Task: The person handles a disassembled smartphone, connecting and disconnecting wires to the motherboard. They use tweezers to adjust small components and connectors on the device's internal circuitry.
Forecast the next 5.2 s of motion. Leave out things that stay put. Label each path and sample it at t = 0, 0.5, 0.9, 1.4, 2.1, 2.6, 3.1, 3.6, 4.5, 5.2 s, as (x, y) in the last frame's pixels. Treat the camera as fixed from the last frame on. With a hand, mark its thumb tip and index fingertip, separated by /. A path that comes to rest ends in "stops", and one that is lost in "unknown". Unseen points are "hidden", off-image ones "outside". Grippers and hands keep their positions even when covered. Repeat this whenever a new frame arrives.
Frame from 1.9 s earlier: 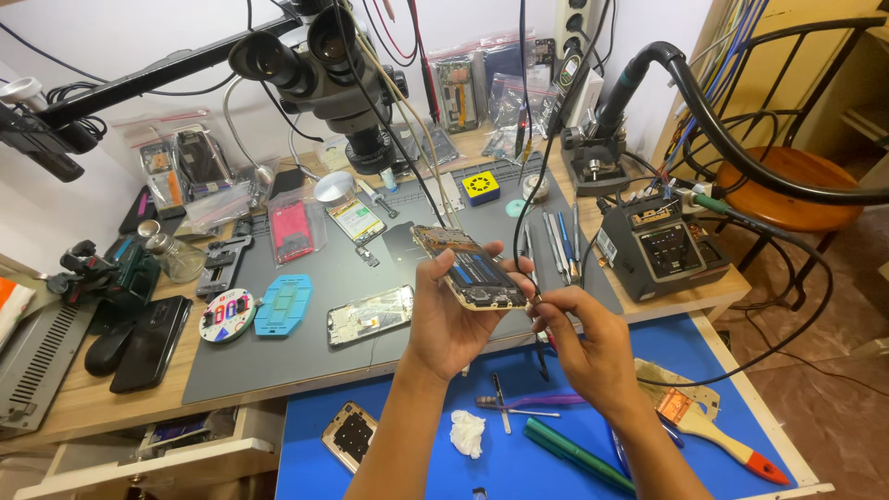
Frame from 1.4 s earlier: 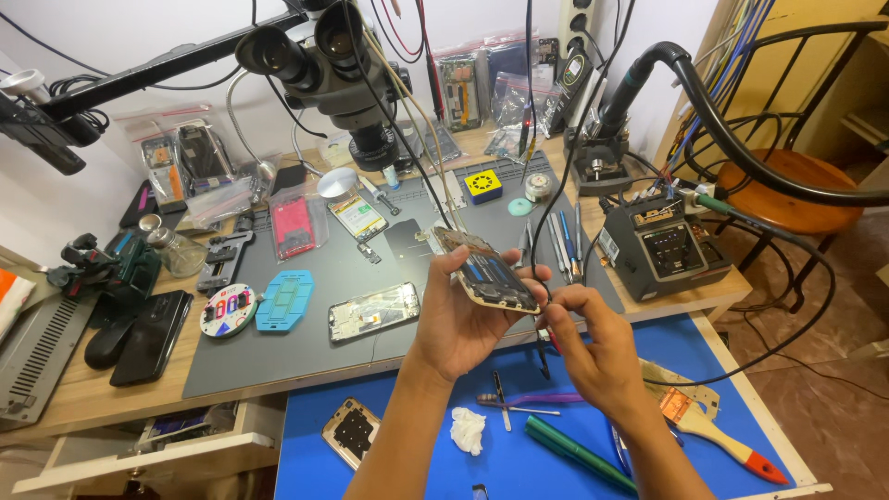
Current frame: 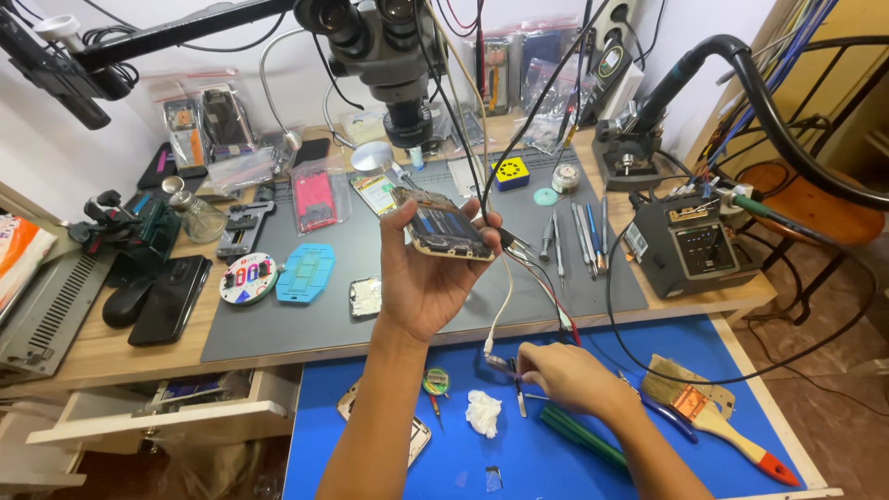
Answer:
opened smartphone with exposed battery: (444, 226) (496, 244) (502, 244) (515, 245) (530, 281) (307, 290) (307, 274) (310, 275) (323, 283) (323, 283)
purple toothbrush: (511, 368) (552, 325) (545, 329) (542, 332) (634, 318) (653, 306) (650, 308) (643, 307) (649, 316) (603, 287)
black charging cable: (531, 114) (568, 139) (568, 140) (597, 124) (610, 191) (632, 184) (638, 172) (634, 171) (634, 155) (618, 143)
left hand: (412, 200)/(474, 206) (459, 220)/(521, 225) (462, 227)/(523, 224) (469, 231)/(535, 227) (504, 271)/(566, 249) (304, 271)/(320, 276) (312, 278)/(316, 268) (311, 276)/(306, 263) (536, 302)/(581, 283) (568, 265)/(586, 250)
right hand: (529, 379)/(533, 379) (562, 312)/(559, 303) (555, 309)/(551, 304) (552, 310)/(547, 311) (584, 309)/(582, 295) (604, 282)/(606, 276) (603, 283)/(606, 275) (600, 283)/(603, 274) (598, 297)/(606, 282) (611, 291)/(586, 301)

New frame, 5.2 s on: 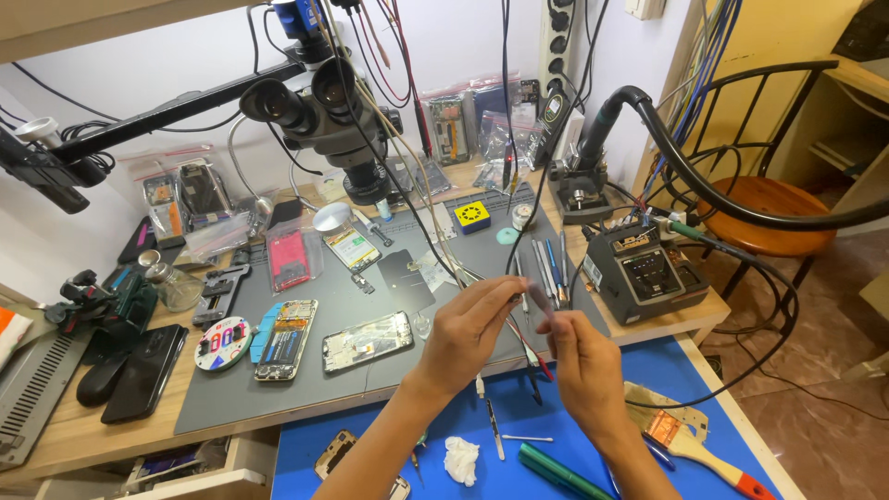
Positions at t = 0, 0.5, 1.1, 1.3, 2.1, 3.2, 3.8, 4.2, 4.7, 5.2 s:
right hand: (560, 321)/(541, 332) (552, 328)/(534, 337) (555, 330)/(535, 341) (554, 328)/(538, 338) (557, 331)/(537, 342) (552, 326)/(537, 340) (563, 323)/(544, 338) (545, 332)/(532, 344) (558, 331)/(538, 343) (548, 331)/(531, 345)

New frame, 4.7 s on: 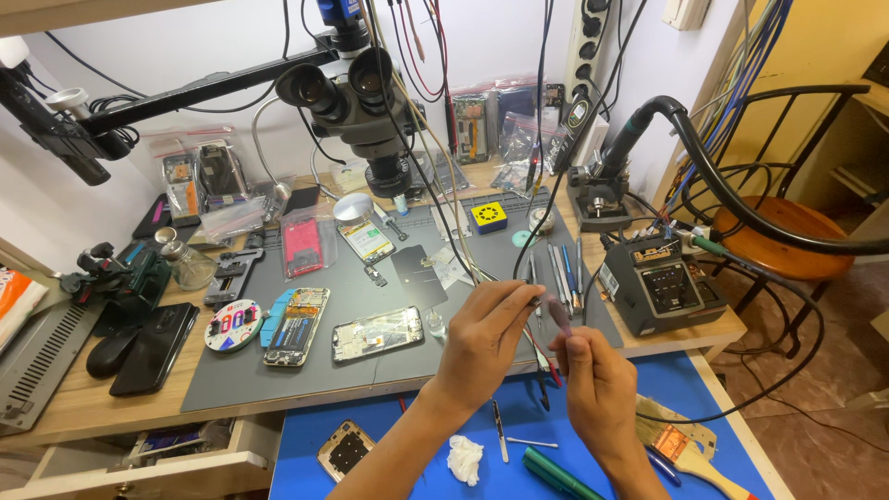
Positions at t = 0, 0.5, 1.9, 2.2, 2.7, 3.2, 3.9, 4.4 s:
purple toothbrush: (564, 328) (552, 329) (554, 332) (553, 330) (555, 327) (598, 310) (485, 437) hidden
black charging cable: (556, 187) (557, 183) (558, 188) (556, 190) (548, 201) (549, 205) (516, 196) (603, 228)
white charging cable: (453, 192) (453, 192) (453, 192) (453, 192) (453, 192) (453, 192) (453, 192) (451, 213)
left hand: (530, 305)/(539, 287) (530, 305)/(538, 288) (530, 308)/(541, 293) (528, 308)/(537, 292) (526, 307)/(534, 288) (536, 310)/(541, 287) (474, 273)/(477, 249) (542, 345)/(526, 336)
right hand: (577, 338)/(554, 349) (565, 338)/(545, 350) (567, 342)/(546, 352) (565, 339)/(545, 349) (567, 334)/(548, 344) (601, 309)/(578, 325) (484, 439)/(481, 429) (567, 316)/(557, 311)

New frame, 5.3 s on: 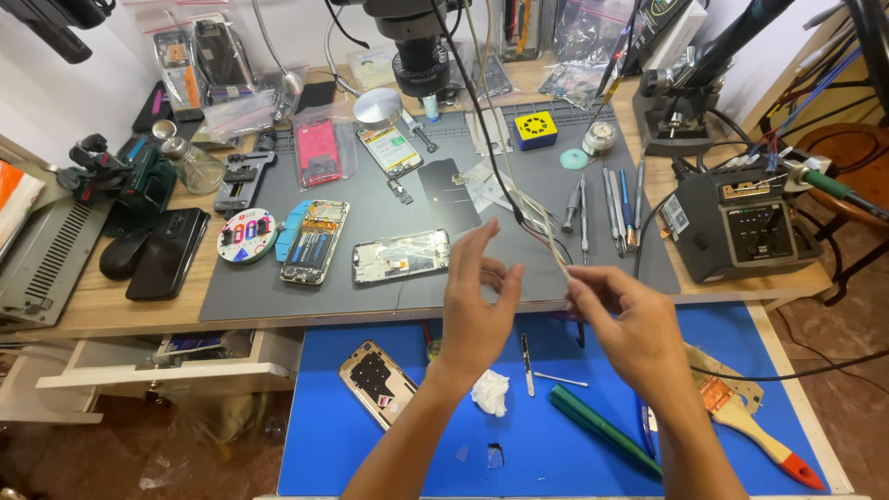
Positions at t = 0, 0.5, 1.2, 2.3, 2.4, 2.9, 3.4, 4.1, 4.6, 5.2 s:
purple toothbrush: hidden (542, 333) hidden hidden hidden (516, 354) (572, 286) (593, 277) (575, 277) (569, 278)
white charging cable: (500, 146) (487, 151) (490, 150) (482, 157) (485, 149) (487, 110) (495, 84) (498, 95) (497, 86) (497, 98)
left hand: (513, 268)/(489, 222) (519, 278)/(528, 252) (482, 276)/(491, 272) (467, 271)/(479, 249) (480, 274)/(490, 257) (499, 274)/(504, 250) (509, 270)/(526, 253) (531, 286)/(552, 255) (523, 284)/(544, 256) (533, 289)/(554, 263)
right hand: (568, 287)/(563, 275) (552, 335)/(550, 340) (604, 274)/(602, 278) (539, 357)/(532, 310) (543, 362)/(529, 315) (531, 356)/(534, 344) (593, 300)/(576, 290) (606, 277)/(589, 269) (590, 280)/(573, 272) (579, 280)/(564, 273)

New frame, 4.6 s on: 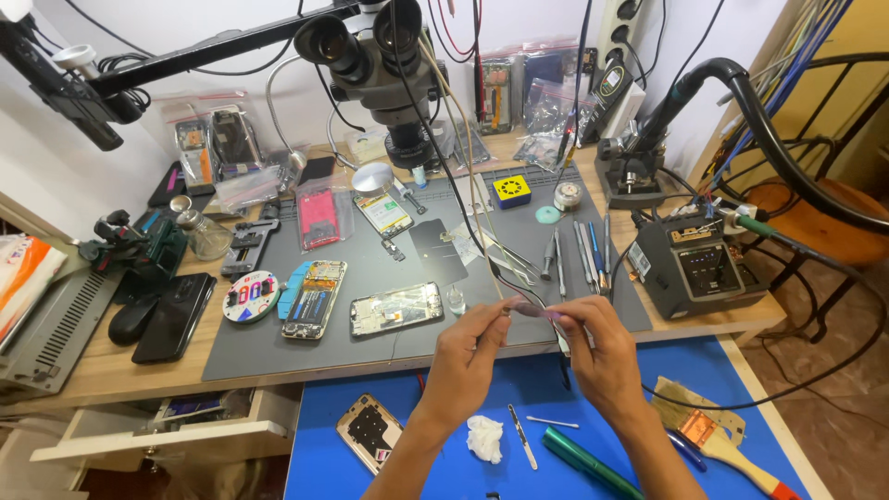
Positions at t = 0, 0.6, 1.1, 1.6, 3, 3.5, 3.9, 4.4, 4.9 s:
opened smartphone with exposed battery: (314, 300) (314, 300) (314, 300) (314, 300) (314, 300) (314, 300) (314, 300) (321, 282) (386, 283)
purple toothbrush: (550, 314) (546, 315) (543, 317) (567, 301) (548, 321) (523, 385) stops
white charging cable: (469, 160) (470, 168) (466, 168) (475, 172) (467, 167) (456, 178) (477, 193) (492, 170) (510, 177)
left hand: (504, 321)/(521, 296) (514, 325)/(530, 302) (510, 324)/(527, 305) (505, 322)/(515, 302) (504, 316)/(510, 300) (495, 329)/(494, 321) (356, 266)/(329, 250) (345, 295)/(304, 286) (360, 271)/(410, 250)
right hand: (565, 316)/(550, 310) (556, 318)/(543, 312) (554, 315)/(541, 308) (575, 304)/(565, 302) (555, 329)/(546, 323) (525, 355)/(521, 313) (538, 333)/(534, 334) (546, 335)/(534, 290) (530, 348)/(526, 332)

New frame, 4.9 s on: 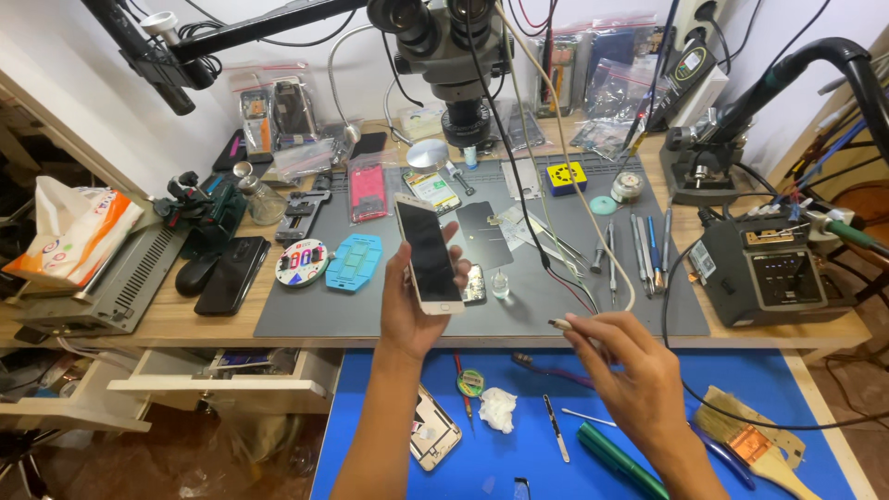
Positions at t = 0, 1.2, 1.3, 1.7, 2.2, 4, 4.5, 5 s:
opened smartphone with exposed battery: (429, 258) (506, 297) (506, 298) (497, 294) (491, 293) (498, 278) (496, 282) (505, 279)
white charging cable: (567, 160) (570, 178) (568, 179) (545, 185) (538, 179) hidden hidden (526, 114)
left hand: (406, 244)/(455, 228) (491, 302)/(494, 275) (492, 301)/(493, 276) (493, 304)/(484, 265) (498, 309)/(477, 265) (508, 287)/(479, 259) (506, 290)/(475, 265) (518, 290)/(484, 257)
right hand: (570, 338)/(568, 321) (570, 339)/(572, 325) (572, 339)/(573, 325) (583, 337)/(577, 335) (582, 334)/(577, 347) unknown

